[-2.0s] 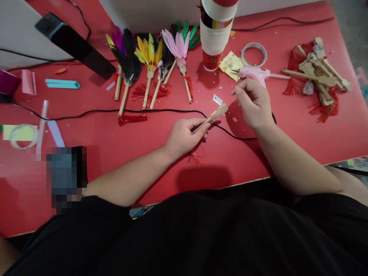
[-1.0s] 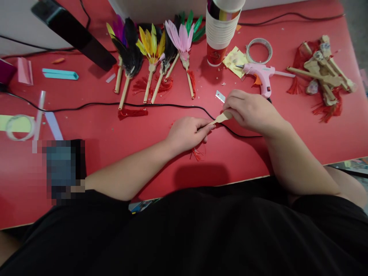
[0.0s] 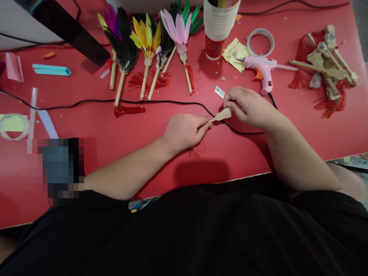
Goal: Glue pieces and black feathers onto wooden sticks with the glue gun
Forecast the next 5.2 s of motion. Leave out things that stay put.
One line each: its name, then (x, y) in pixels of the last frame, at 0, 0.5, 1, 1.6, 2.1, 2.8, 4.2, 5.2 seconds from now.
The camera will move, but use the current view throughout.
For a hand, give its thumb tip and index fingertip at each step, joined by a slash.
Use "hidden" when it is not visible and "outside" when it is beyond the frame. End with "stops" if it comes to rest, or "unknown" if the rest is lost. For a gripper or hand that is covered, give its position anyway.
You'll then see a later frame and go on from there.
wooden stick with red tassel: (212, 120) (212, 114) (211, 116) (213, 120) (210, 114) (210, 111) (206, 106) (210, 112)
left hand: (212, 125)/(213, 127) (214, 115)/(214, 129) (215, 116)/(216, 125) (213, 122)/(214, 132) (213, 114)/(213, 129) (216, 114)/(214, 121) (214, 105)/(211, 120) (221, 116)/(215, 126)
right hand: (222, 103)/(223, 107) (225, 94)/(228, 88) (223, 103)/(219, 104) (228, 106)/(222, 109) (251, 82)/(248, 90) (219, 99)/(224, 99) (219, 93)/(228, 99) (219, 100)/(219, 101)

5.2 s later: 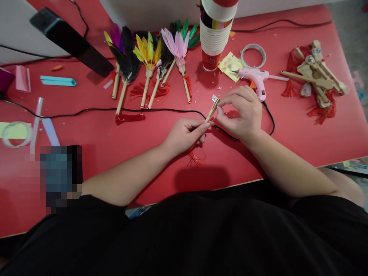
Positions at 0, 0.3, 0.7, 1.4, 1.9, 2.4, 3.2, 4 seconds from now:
wooden stick with red tassel: (208, 120) (208, 120) (207, 118) (208, 122) (208, 125) stops
left hand: (217, 124)/(213, 133) (217, 124)/(212, 133) (216, 123)/(213, 129) (219, 125)/(212, 133) (219, 127)/(213, 134) (220, 128)/(214, 133) (218, 130)/(209, 140) (221, 128)/(214, 135)
right hand: (216, 108)/(215, 109) (214, 109)/(216, 110) (216, 109)/(217, 110) (218, 112)/(214, 113) (220, 116)/(216, 119) stops

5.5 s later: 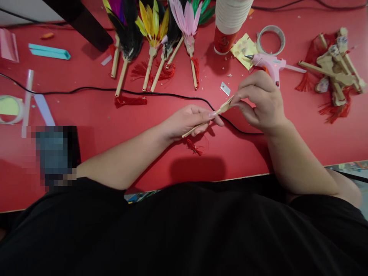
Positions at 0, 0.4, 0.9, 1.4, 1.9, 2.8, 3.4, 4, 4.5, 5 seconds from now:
left hand: (228, 109)/(218, 129) (225, 110)/(218, 128) (223, 109)/(217, 126) (229, 116)/(222, 127) (227, 116)/(221, 127) (228, 115)/(219, 127) (226, 119)/(220, 128) (225, 115)/(219, 126) (226, 113)/(217, 120) (215, 124)/(211, 128)
right hand: (230, 102)/(226, 104) (234, 102)/(229, 103) (244, 94)/(238, 95) (229, 102)/(225, 104) (230, 103)/(224, 106) (229, 107)/(227, 99) (230, 105)/(224, 105) (231, 103)/(225, 104) (229, 97)/(221, 100) (218, 106)/(219, 106)

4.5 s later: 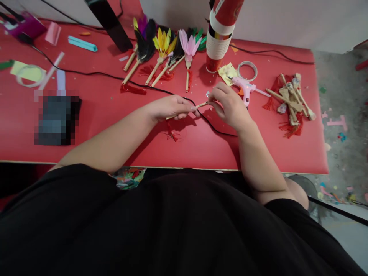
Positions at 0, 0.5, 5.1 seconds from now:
wooden stick with red tassel: (193, 109) (188, 116) (202, 96)
left hand: (203, 111)/(197, 117) (194, 118)/(191, 123) (207, 93)/(206, 99)
right hand: (208, 101)/(204, 103) (199, 106)/(201, 108) (235, 89)/(244, 94)

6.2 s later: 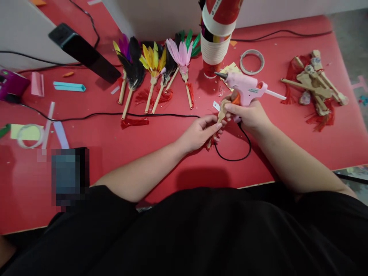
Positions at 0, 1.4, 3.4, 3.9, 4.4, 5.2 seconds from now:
wooden stick with red tassel: (219, 123) (200, 108) (204, 110) (203, 107) (205, 109) (205, 110)
pink hot glue gun: (245, 86) (242, 90) (219, 114) (217, 113) (219, 113) (244, 97)
left hand: (228, 122)/(224, 126) (207, 102)/(208, 113) (220, 116)/(211, 101) (222, 122)/(211, 106) (223, 121)/(214, 106) (212, 107)/(213, 109)
right hand: (217, 105)/(231, 100) (231, 101)/(232, 100) unknown

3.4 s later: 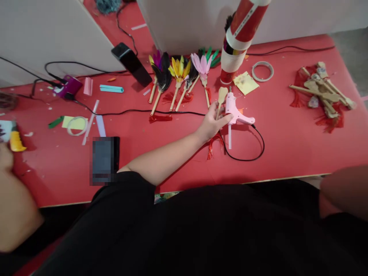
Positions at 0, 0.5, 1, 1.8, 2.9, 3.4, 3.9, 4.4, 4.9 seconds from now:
wooden stick with red tassel: (219, 108) (219, 105) (220, 107) (221, 107) (223, 107) (223, 105) (223, 105) (213, 101) (217, 100)
pink hot glue gun: (233, 112) (231, 111) (233, 111) (256, 96) hidden hidden (251, 106) (255, 83) (252, 85)
left hand: (234, 113)/(226, 101) (236, 118)/(225, 105) (237, 117)/(228, 106) (228, 104)/(227, 107) (229, 104)/(229, 112) (227, 102)/(230, 111) (227, 103)/(225, 113) (220, 94)/(216, 107) (220, 99)/(219, 105)

